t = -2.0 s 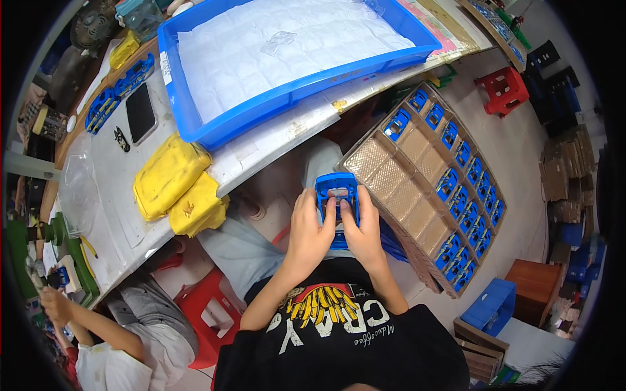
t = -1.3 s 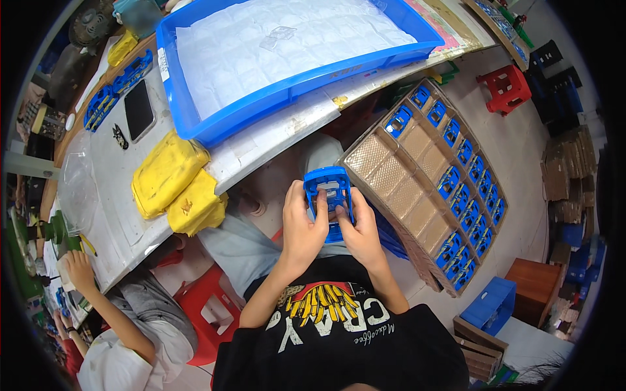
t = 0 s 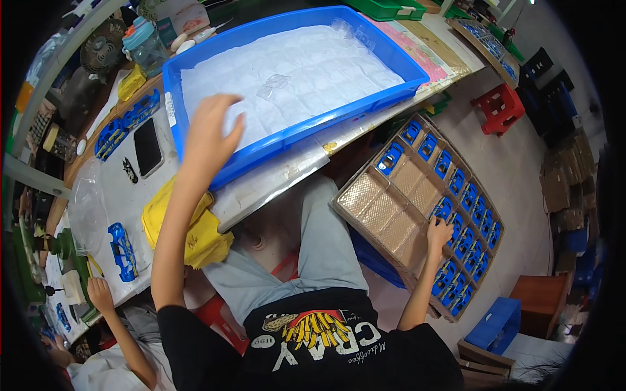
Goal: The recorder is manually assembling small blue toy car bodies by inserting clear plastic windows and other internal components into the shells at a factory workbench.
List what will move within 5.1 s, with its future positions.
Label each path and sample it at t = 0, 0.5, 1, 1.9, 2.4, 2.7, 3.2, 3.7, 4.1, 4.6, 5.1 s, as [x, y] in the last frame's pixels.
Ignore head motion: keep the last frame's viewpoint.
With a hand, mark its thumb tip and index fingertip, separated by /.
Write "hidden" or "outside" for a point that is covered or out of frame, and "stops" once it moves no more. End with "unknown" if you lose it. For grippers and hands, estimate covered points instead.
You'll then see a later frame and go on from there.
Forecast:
blue toy car shell: [442, 211] [449, 214] [396, 211] [366, 226] [351, 226] [359, 230] [357, 238] [349, 237] [331, 238] [330, 231] [326, 228]
clear plastic window insert: [273, 87] [265, 88] [264, 89] [342, 245] [359, 249] [365, 244] [363, 248] [358, 244] [339, 240] [335, 232] [332, 230]
left hand: [241, 117]/[238, 100] [253, 92]/[252, 84] [272, 91]/[250, 91] [326, 271]/[323, 268] [341, 274]/[340, 270] [345, 274]/[351, 269] [346, 278]/[351, 276] [357, 274]/[354, 246] [329, 227]/[326, 221] [329, 222]/[325, 219] [324, 220]/[319, 215]
right hand: [434, 217]/[440, 219] [457, 217]/[452, 228] [416, 219]/[395, 210] [363, 251]/[365, 211] [383, 236]/[369, 208] [383, 246]/[373, 210] [379, 255]/[375, 214] [374, 252]/[358, 216] [360, 252]/[347, 218] [338, 226]/[338, 220] [336, 223]/[339, 223]

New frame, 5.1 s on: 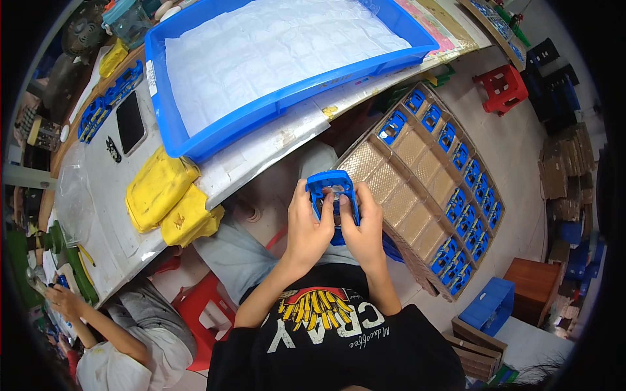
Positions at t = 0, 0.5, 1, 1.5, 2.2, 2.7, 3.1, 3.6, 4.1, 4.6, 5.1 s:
blue toy car shell: [333, 205] [325, 202] [326, 200] [119, 242] [110, 237] [110, 237] [110, 237] [110, 237] [110, 237] [110, 237] hidden
blue toy car shell: [393, 127] [393, 127] [393, 127] [393, 127] [416, 137] [443, 179] [416, 244] [379, 263] [372, 212] [369, 191] [370, 171]
white liner sheet: [276, 54] [276, 54] [276, 54] [276, 54] [276, 54] [241, 30] [348, 137] [328, 228] hidden hidden hidden
left hand: [330, 195]/[323, 188] [323, 187]/[316, 183] [356, 216]/[315, 178] [123, 236]/[102, 236] [218, 77]/[198, 52] [118, 54]/[137, 40] [315, 297]/[340, 273] [331, 257]/[326, 201] unknown
right hand: [344, 199]/[348, 199] [339, 202]/[339, 195] [339, 209]/[345, 197] [397, 147]/[399, 140] [435, 140]/[422, 134] [461, 169]/[449, 166] [456, 241]/[390, 167] [408, 245]/[335, 237] [398, 185]/[357, 176] [387, 168]/[358, 169] [386, 150]/[361, 151]

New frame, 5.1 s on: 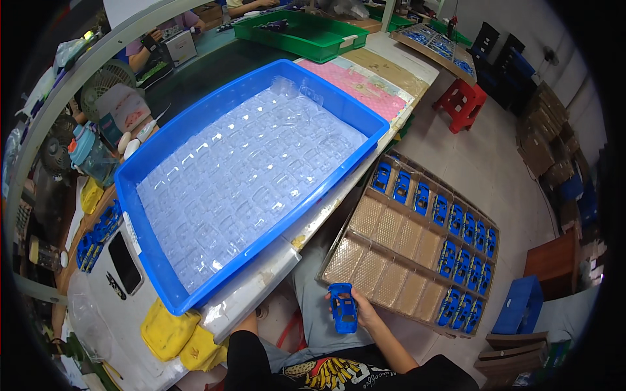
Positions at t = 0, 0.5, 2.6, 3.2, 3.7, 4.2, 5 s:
blue toy car shell: [342, 308] [336, 302] [355, 380] [344, 369] [343, 375] [330, 381] [323, 376]
clear plastic window insert: hidden hidden [258, 243] outside [344, 384] [334, 373] [325, 364]
right hand: [353, 286]/[332, 288] [344, 282]/[325, 286] [373, 359]/[345, 356] [369, 352]/[342, 343] [369, 362]/[338, 348] [354, 370]/[331, 354] [329, 360]/[325, 353]

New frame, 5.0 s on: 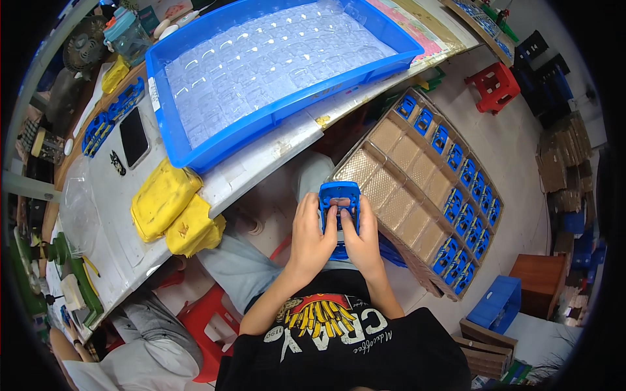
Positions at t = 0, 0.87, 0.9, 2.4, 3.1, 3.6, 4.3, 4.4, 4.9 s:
blue toy car shell: [339, 217] [334, 215] [336, 214] [140, 244] [82, 279] [82, 279] hidden hidden hidden
blue toy car shell: [453, 206] [453, 206] [453, 206] [453, 206] [456, 205] [457, 203] [367, 204] [371, 206] [361, 217]
clear plastic window insert: hidden hidden hidden hidden [215, 97] [216, 93] [362, 236] [362, 235] [355, 226]
left hand: [334, 208]/[329, 203] [332, 204]/[327, 199] [332, 204]/[326, 201] [140, 241]/[116, 240] [191, 108]/[193, 91] [204, 83]/[203, 78] [340, 267]/[354, 261] [333, 271]/[347, 264] [341, 260]/[353, 250]
right hand: [343, 212]/[341, 200] [343, 205]/[343, 206] [342, 205]/[343, 206] [444, 202]/[451, 202] [450, 213]/[453, 219] [465, 205]/[462, 220] [389, 233]/[366, 194] [392, 231]/[368, 193] [385, 220]/[358, 194]

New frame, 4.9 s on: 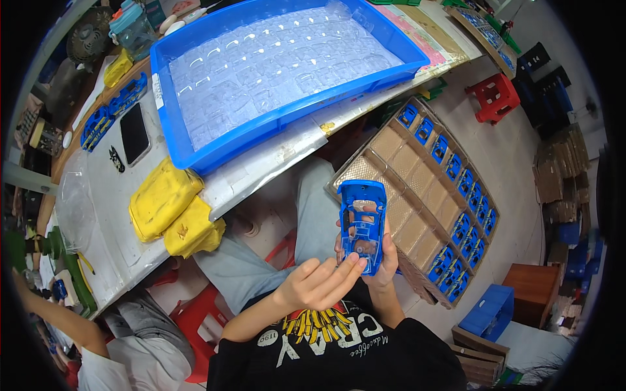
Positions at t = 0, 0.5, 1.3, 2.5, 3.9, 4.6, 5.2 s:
blue toy car shell: [362, 226] [353, 232] [341, 234] [330, 229] [202, 244] [116, 240] [116, 240]
blue toy car shell: [461, 229] [461, 229] [461, 229] [461, 229] [461, 229] [465, 229] [443, 223]
clear plastic window insert: [362, 237] [355, 243] [344, 234] [331, 227] hidden hidden hidden
left hand: [347, 270]/[360, 261] [341, 278]/[353, 269] [332, 245]/[316, 219] [328, 216]/[324, 212] [212, 240]/[185, 224] [153, 150]/[141, 131] [229, 73]/[231, 65]
right hand: [392, 232]/[366, 205] [382, 239]/[358, 207] [367, 247]/[342, 211] [340, 223]/[341, 217] [401, 208]/[407, 198] [457, 228]/[462, 236] [451, 227]/[444, 235]

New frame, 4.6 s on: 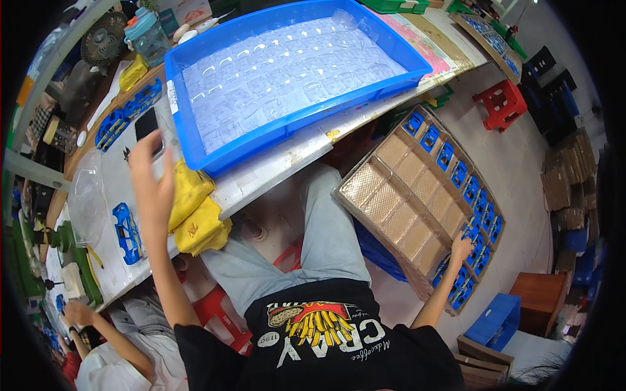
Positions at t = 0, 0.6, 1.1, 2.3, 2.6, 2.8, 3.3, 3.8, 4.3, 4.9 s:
blue toy car shell: [469, 234] [447, 227] [359, 211] [357, 238] [318, 224] [317, 220] [383, 222] [424, 220] [422, 225] [416, 227]
clear plastic window insert: hidden [228, 80] [359, 228] [367, 248] [326, 230] [321, 225] [355, 224] [375, 215] [373, 221] hidden
left hand: [171, 149]/[160, 131] [239, 83]/[241, 76] [337, 263]/[355, 253] [373, 282]/[358, 242] [319, 216]/[314, 200] [313, 211]/[311, 200] [352, 217]/[347, 212] [373, 212]/[346, 194] [372, 219]/[360, 204] [369, 215]/[349, 204]
right hand: [460, 232]/[466, 240] [451, 229]/[445, 237] [391, 221]/[355, 210] [350, 246]/[383, 249] [309, 265]/[343, 222] [323, 246]/[331, 213] [358, 224]/[358, 220] [387, 217]/[391, 211] [386, 226]/[393, 218] [377, 243]/[375, 228]

